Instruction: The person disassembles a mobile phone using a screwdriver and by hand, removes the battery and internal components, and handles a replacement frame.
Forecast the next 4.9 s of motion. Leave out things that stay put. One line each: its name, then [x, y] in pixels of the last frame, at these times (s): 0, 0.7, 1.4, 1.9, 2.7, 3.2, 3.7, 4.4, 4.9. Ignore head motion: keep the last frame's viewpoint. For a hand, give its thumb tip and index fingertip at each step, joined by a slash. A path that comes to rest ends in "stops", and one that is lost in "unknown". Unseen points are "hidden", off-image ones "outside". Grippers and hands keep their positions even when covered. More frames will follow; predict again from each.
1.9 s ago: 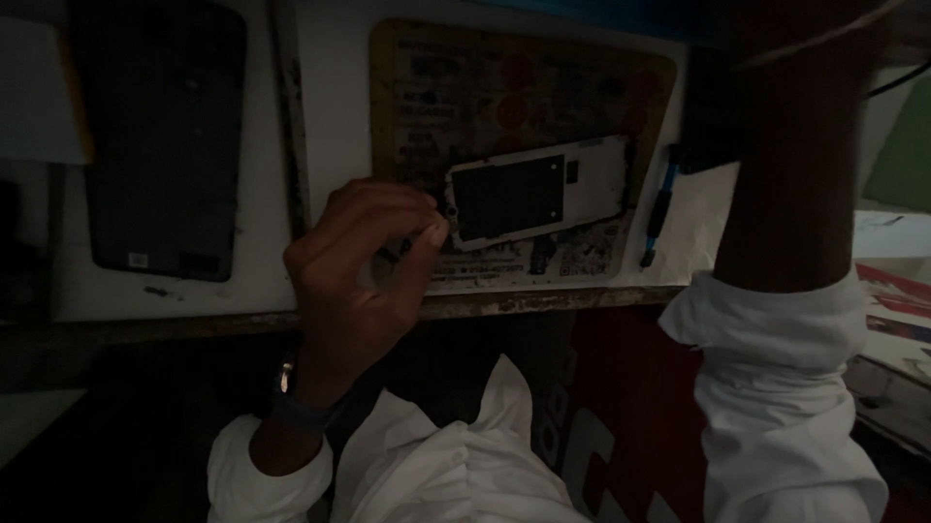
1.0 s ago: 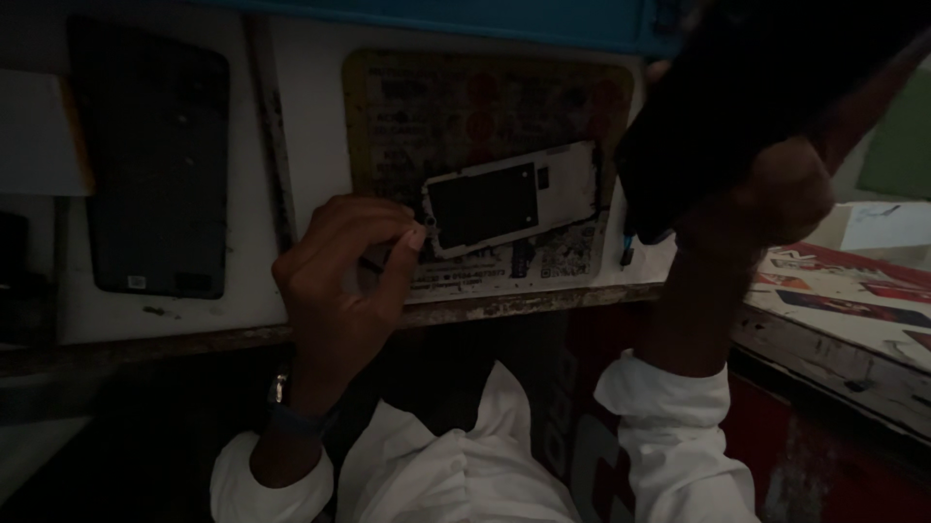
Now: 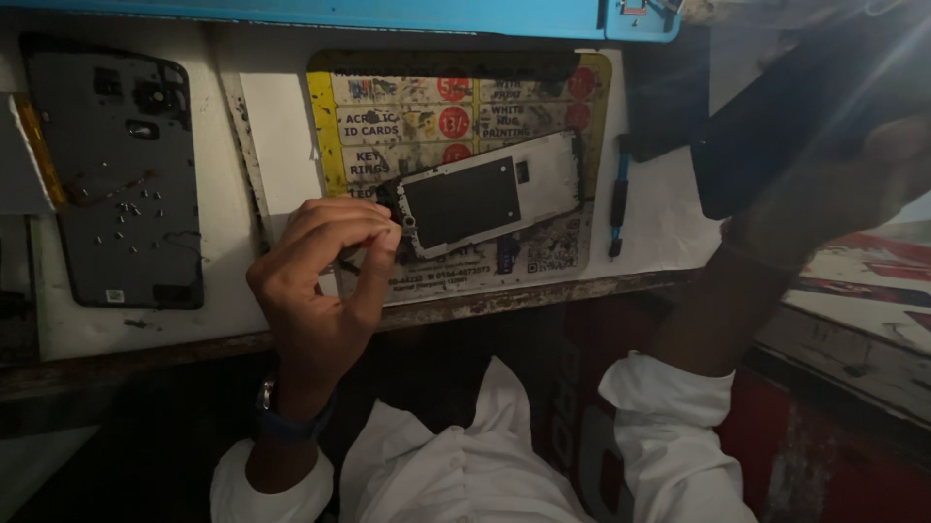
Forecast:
silver phone frame with black panel: [487, 195] [487, 195] [487, 195] [487, 195] [487, 195] [487, 195] [487, 195] [487, 195] [508, 221]
dark smartphone with flashlight: [807, 109] [896, 34] [912, 42] [904, 40] [850, 46] [858, 29] hidden hidden hidden
left hand: [390, 228]/[384, 231] [393, 219]/[387, 220] [664, 111]/[658, 115] [667, 43]/outside [588, 124]/[713, 19] outside [682, 30]/[674, 31] [424, 296]/[383, 218] [427, 285]/[389, 178]
right hand: [904, 126]/[860, 51] [929, 41]/outside outside outside outside outside unknown

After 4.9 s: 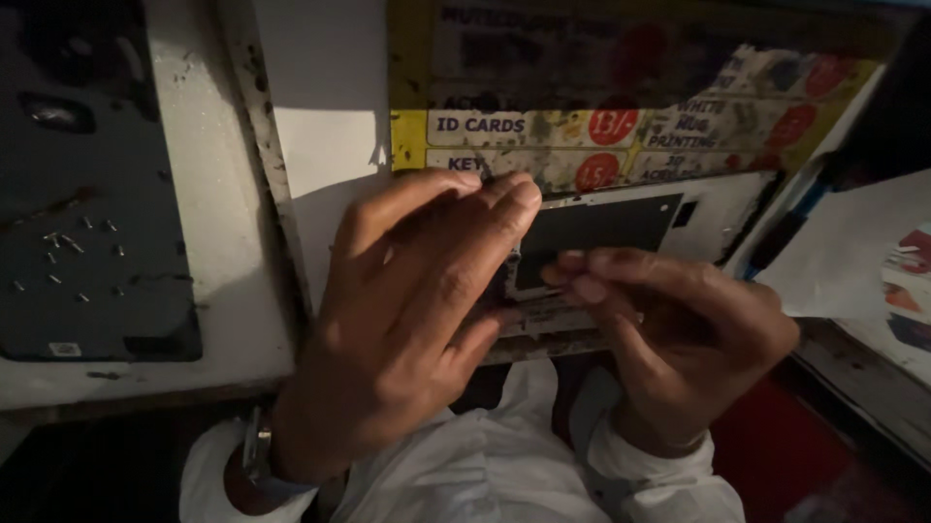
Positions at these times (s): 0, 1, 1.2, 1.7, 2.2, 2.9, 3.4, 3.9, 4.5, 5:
silver phone frame with black panel: [640, 232] [639, 197] [639, 197] [638, 199] [643, 200] [630, 188] [646, 207] [646, 210] [646, 210] [633, 212]
small thin metal blade: hidden [525, 317] [526, 320] hidden hidden hidden hidden hidden hidden [576, 306]
left hand: [516, 315]/[519, 201] [524, 305]/[511, 286] [515, 324]/[512, 314] [482, 255]/[495, 174] [452, 235]/[505, 171] [474, 205]/[491, 146] [490, 241]/[505, 156] [520, 205]/[487, 192] [449, 258]/[422, 215] [501, 291]/[491, 187]
right hand: [589, 264]/[607, 239] [539, 315]/[553, 289] [540, 335]/[546, 300] [552, 235]/[573, 221] [532, 232]/[561, 213] [521, 219]/[573, 176] [560, 275]/[600, 256] [548, 269]/[574, 257] [570, 288]/[596, 271] [579, 317]/[609, 299]

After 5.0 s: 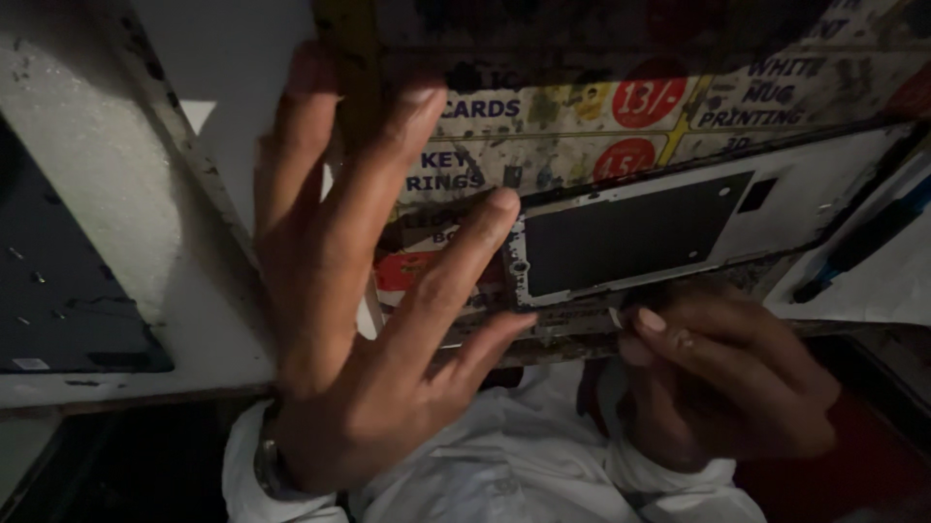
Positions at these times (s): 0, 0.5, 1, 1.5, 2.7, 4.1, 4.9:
silver phone frame with black panel: [695, 218] [702, 202] [710, 190] [710, 190] [710, 190] [704, 210] [717, 209]
small thin metal blade: [615, 317] [581, 331] [541, 347] [545, 371] hidden hidden hidden
left hand: [526, 307]/[514, 196] [514, 287]/[509, 207] [515, 354]/[518, 312] [526, 358]/[513, 332] [537, 225]/[521, 163] [568, 225]/[586, 170] [557, 224]/[595, 164]
right hand: [617, 327]/[655, 315] [623, 313]/[647, 306] [564, 353]/[587, 325] [575, 394]/[580, 365] [720, 299]/[738, 262] [565, 302]/[590, 252] [576, 273]/[610, 243]

